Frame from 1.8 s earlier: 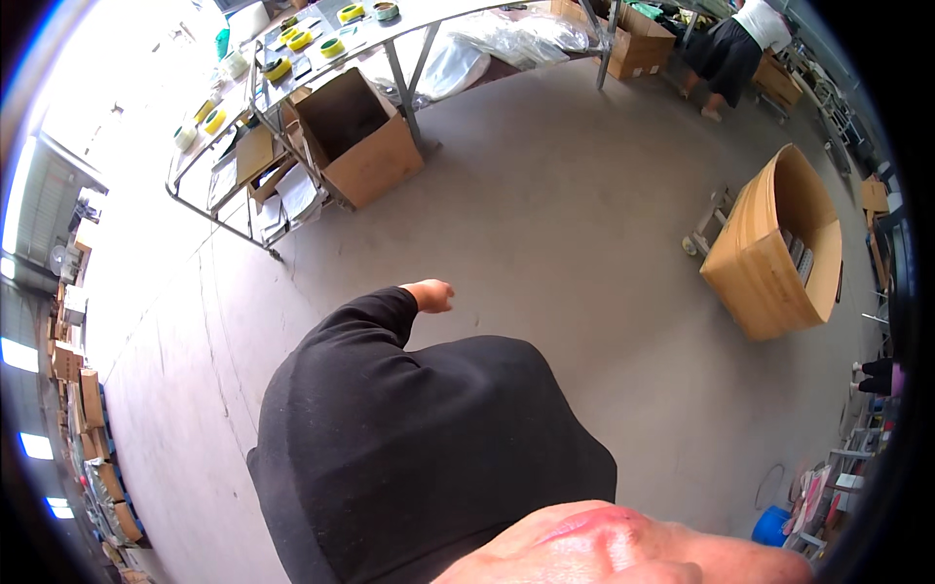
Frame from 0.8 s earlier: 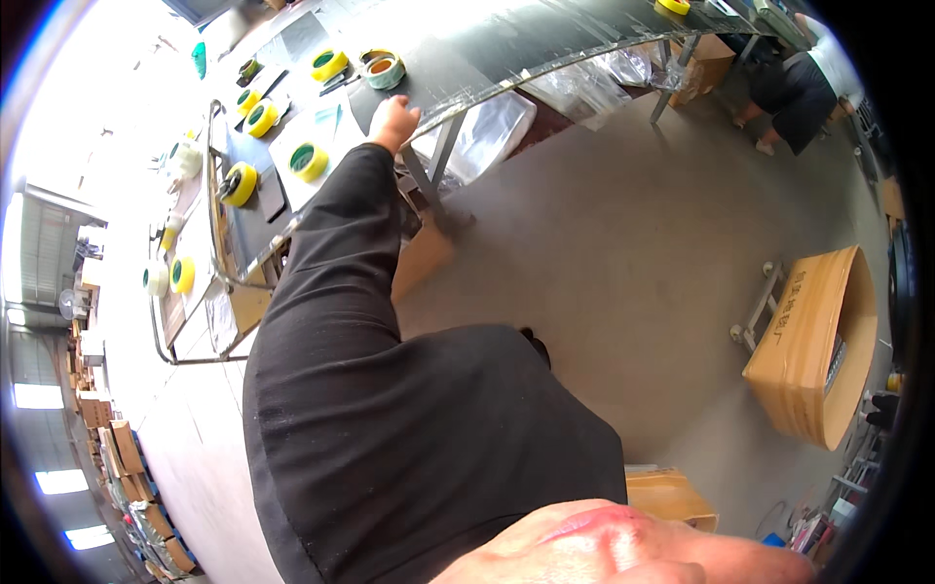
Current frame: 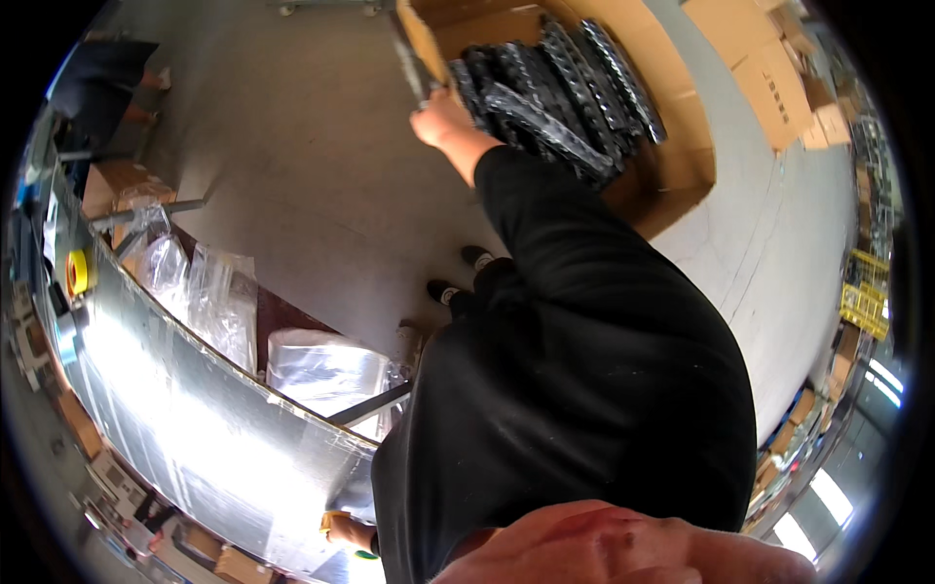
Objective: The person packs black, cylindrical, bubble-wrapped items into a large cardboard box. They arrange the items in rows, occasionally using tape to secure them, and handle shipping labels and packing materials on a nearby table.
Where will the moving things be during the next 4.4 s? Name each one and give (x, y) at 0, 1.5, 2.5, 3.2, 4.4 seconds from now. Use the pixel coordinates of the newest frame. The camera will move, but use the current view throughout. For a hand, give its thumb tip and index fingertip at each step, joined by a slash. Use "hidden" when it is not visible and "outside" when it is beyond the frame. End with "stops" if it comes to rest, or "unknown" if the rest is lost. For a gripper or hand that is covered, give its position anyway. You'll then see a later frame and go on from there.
yellow tape dispenser with clear tape: (335, 526) (650, 192) (655, 131) (650, 133) (345, 389)
large cardboard box on a trolley: (570, 102) (535, 161) stops
black plastic-wrapped roll: hidden (629, 94) (620, 81) (607, 93) (357, 469)
left hand: (324, 522)/(320, 527) (581, 173)/(565, 149) (625, 156)/(626, 131) (611, 160)/(589, 138) (321, 551)/(306, 537)
right hand: (424, 112)/(443, 99) (656, 191)/(650, 191) (664, 135)/(641, 123) (660, 137)/(631, 126) (358, 317)/(344, 329)

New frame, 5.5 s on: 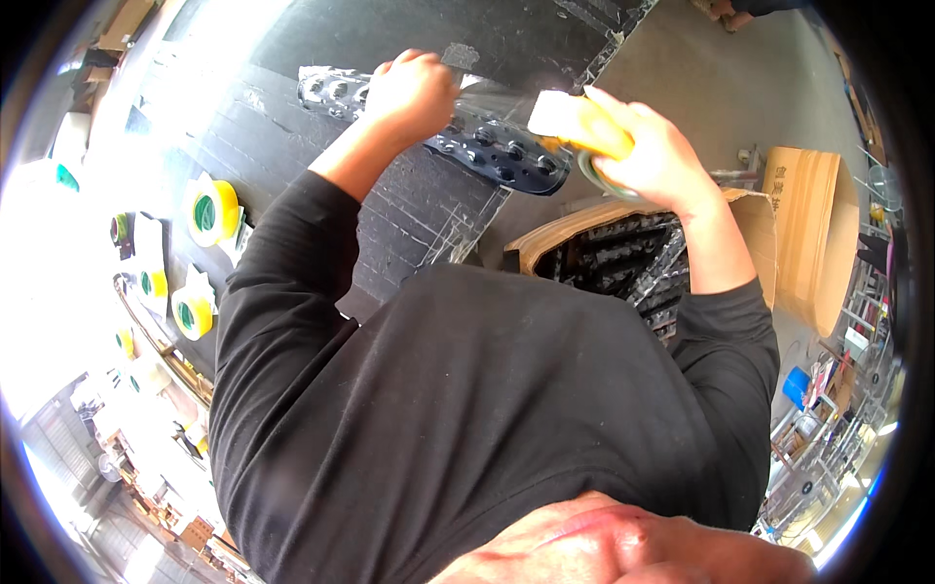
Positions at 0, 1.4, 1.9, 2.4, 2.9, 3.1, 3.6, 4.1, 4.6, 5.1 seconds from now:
yellow tape dispenser with clear tape: (592, 139) (632, 222) (602, 254) (617, 267) (614, 225) (600, 197) (385, 130) (334, 123) stops
large cardboard box on a trolley: (643, 263) (643, 263) (643, 263) (643, 263) (643, 263) (643, 263) (643, 263) (643, 263) (817, 261) (766, 177)
black plastic-wrapped roll: (446, 128) (437, 126) (441, 106) (445, 110) outside outside stops
left hand: (456, 89)/(439, 93) (528, 200)/(537, 125) (560, 220)/(572, 199) (470, 166)/(436, 109) outside (519, 38)/(515, 29) (373, 133)/(363, 101) (329, 126)/(270, 118) (478, 124)/(456, 78) (498, 120)/(482, 69)
right hand: (602, 163)/(590, 97) (650, 240)/(623, 199) (594, 251)/(570, 237) (624, 266)/(602, 239) (637, 221)/(610, 219) (626, 203)/(601, 182) (596, 146)/(621, 123) (669, 170)/(700, 167) (715, 155)/(734, 159) (736, 175)/(755, 182)

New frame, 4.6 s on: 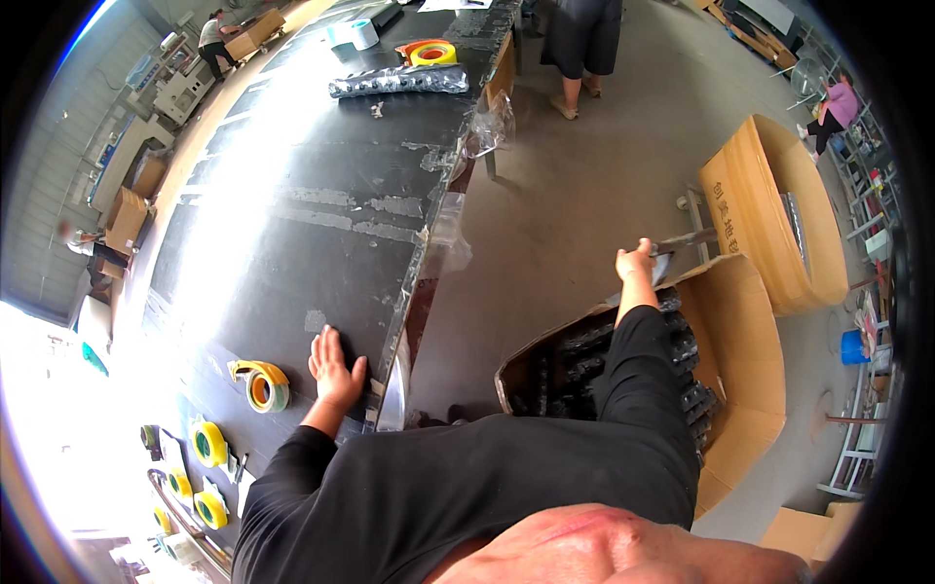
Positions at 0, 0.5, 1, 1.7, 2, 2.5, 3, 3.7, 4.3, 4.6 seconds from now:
large cardboard box on a trolley: (665, 372) (664, 331) hidden hidden hidden hidden hidden hidden (659, 396) (659, 396)
black plastic-wrapped roll: (399, 82) (399, 82) (399, 82) (397, 67) (415, 29) stops
orange tape dispenser with yellow tape: (430, 55) (430, 55) (430, 55) (334, 60) (327, 105) (283, 127) stops
white and blue label roll: (362, 34) (362, 34) (362, 34) (362, 34) (362, 34) (362, 37) (334, 44) stops
left hand: (361, 362)/(330, 331) (370, 357)/(340, 321) (405, 101)/(385, 124) (438, 65)/(417, 80) (387, 122)/(378, 104) (329, 188)/(317, 180) (328, 187)/(317, 178) (361, 219)/(347, 207) (574, 386)/(579, 414) (615, 309)/(630, 316)
right hand: (622, 252)/(646, 239) (663, 249)/(687, 238) (492, 74)/(495, 59) (342, 57)/(349, 55) (328, 100)/(336, 96) (355, 35)/(368, 27) (334, 55)/(331, 32) (395, 103)/(381, 77) (285, 134)/(286, 111) (346, 299)/(307, 312)

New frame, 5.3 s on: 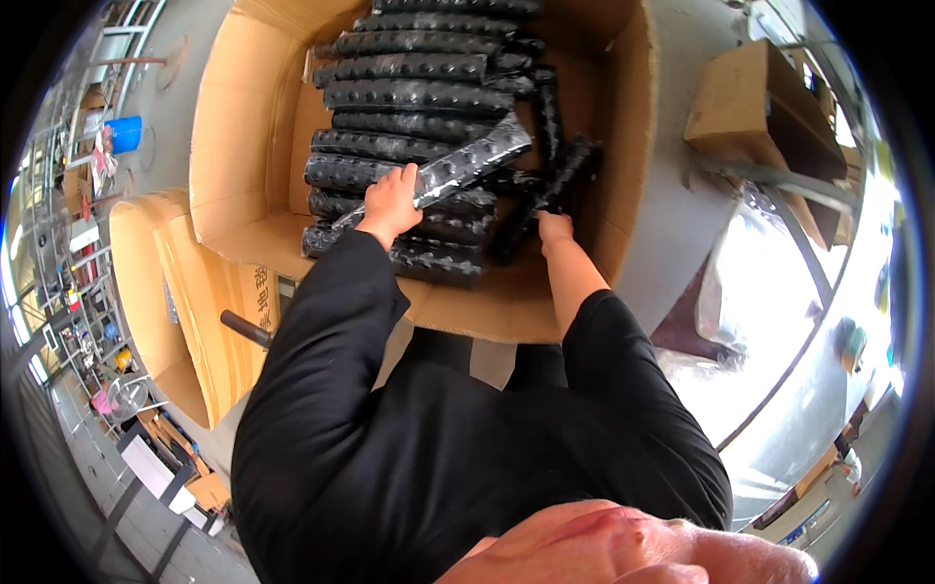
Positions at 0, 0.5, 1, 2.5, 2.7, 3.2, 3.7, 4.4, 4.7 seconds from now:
bunch of black plastic-wrapped rolls: (446, 172) (373, 198) (389, 163) (350, 193) (519, 275) outside outside outside hidden
left hand: (416, 212)/(413, 170) (383, 193)/(376, 195) (393, 189)/(388, 187) (334, 239)/(365, 215) (405, 299)/(464, 232) (718, 551)/(715, 543) (623, 559)/(629, 546) (533, 135)/(516, 102) (372, 236)/(358, 215)
right hand: (536, 213)/(554, 216) (544, 211)/(575, 209) (434, 119)/(447, 127) (436, 257)/(467, 184) (572, 373)/(602, 246) (659, 581)/(685, 549) outside (654, 498)/(685, 488) (513, 272)/(513, 243)

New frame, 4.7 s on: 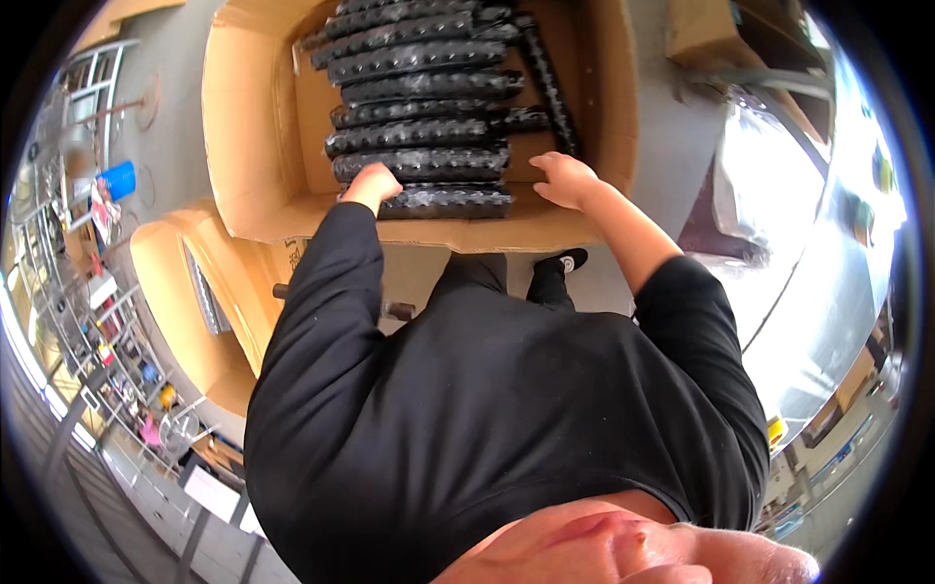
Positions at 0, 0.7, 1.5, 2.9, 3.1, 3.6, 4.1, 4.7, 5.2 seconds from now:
bunch of black plastic-wrapped rolls: (424, 168) (424, 172) (431, 157) (713, 462) stops
bunch of black plastic-wrapped rolls: hidden hidden hidden hidden (405, 146) (411, 142) (409, 109) (400, 90) (793, 415)
left hand: (401, 187)/(383, 173) (415, 191)/(414, 203) (354, 177)/(393, 161) (680, 315)/(688, 308) (485, 163)/(478, 170) (444, 178)/(445, 198) (421, 128)/(422, 127) (392, 129)/(410, 115) (811, 407)/(807, 386)
right hand: (540, 187)/(534, 164) (467, 154)/(462, 132) (477, 192)/(463, 180) (742, 383)/(771, 367) (648, 223)/(662, 181) (454, 75)/(451, 35) (441, 87)/(456, 95) (449, 164)/(465, 106) (748, 437)/(764, 398)

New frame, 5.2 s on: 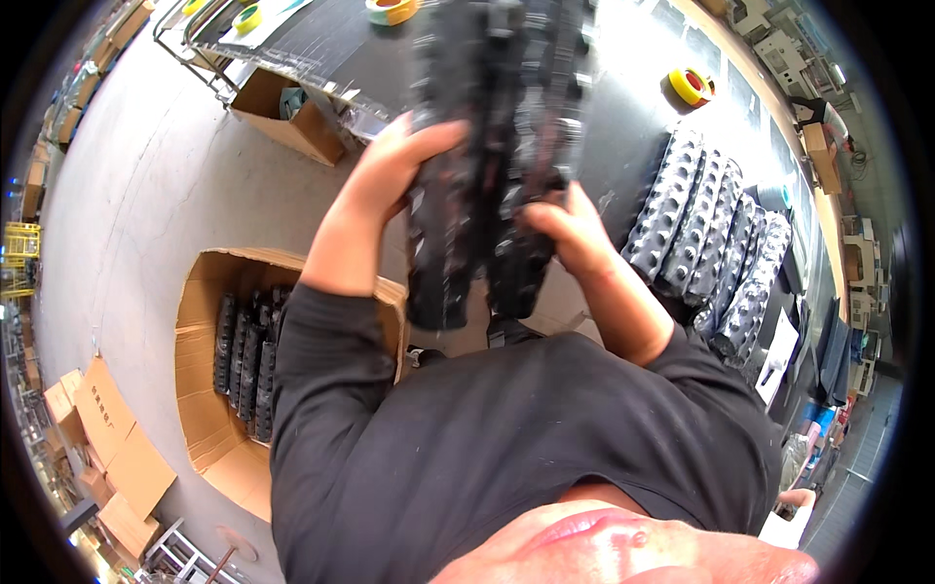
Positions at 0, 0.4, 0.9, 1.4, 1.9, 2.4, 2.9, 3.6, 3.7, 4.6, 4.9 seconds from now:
bunch of black plastic-wrapped rolls: (494, 146) (563, 134) (526, 137) (526, 137) (526, 137) (526, 137) (526, 137) hidden hidden hidden hidden
bunch of black plastic-wrapped rolls: hidden hidden (288, 390) (291, 397) (294, 381) (289, 389) (233, 240) (473, 77) (458, 90) hidden hidden
left hand: (453, 134)/(467, 127) (532, 123)/(530, 109) (348, 378)/(350, 380) (314, 385)/(337, 398) (307, 385)/(312, 381) (313, 410)/(319, 394) (191, 276)/(221, 247) (456, 61)/(447, 56) (445, 69)/(435, 60) (348, 396)/(364, 397) (355, 381)/(379, 397)
right hand: (526, 216)/(516, 174) (612, 175)/(643, 134) (322, 289)/(294, 270) (282, 373)/(262, 369) (287, 356)/(295, 339) (302, 369)/(305, 362) (300, 285)/(294, 239) (478, 86)/(480, 52) (472, 82)/(475, 58) (321, 326)/(315, 328) (327, 340)/(312, 333)

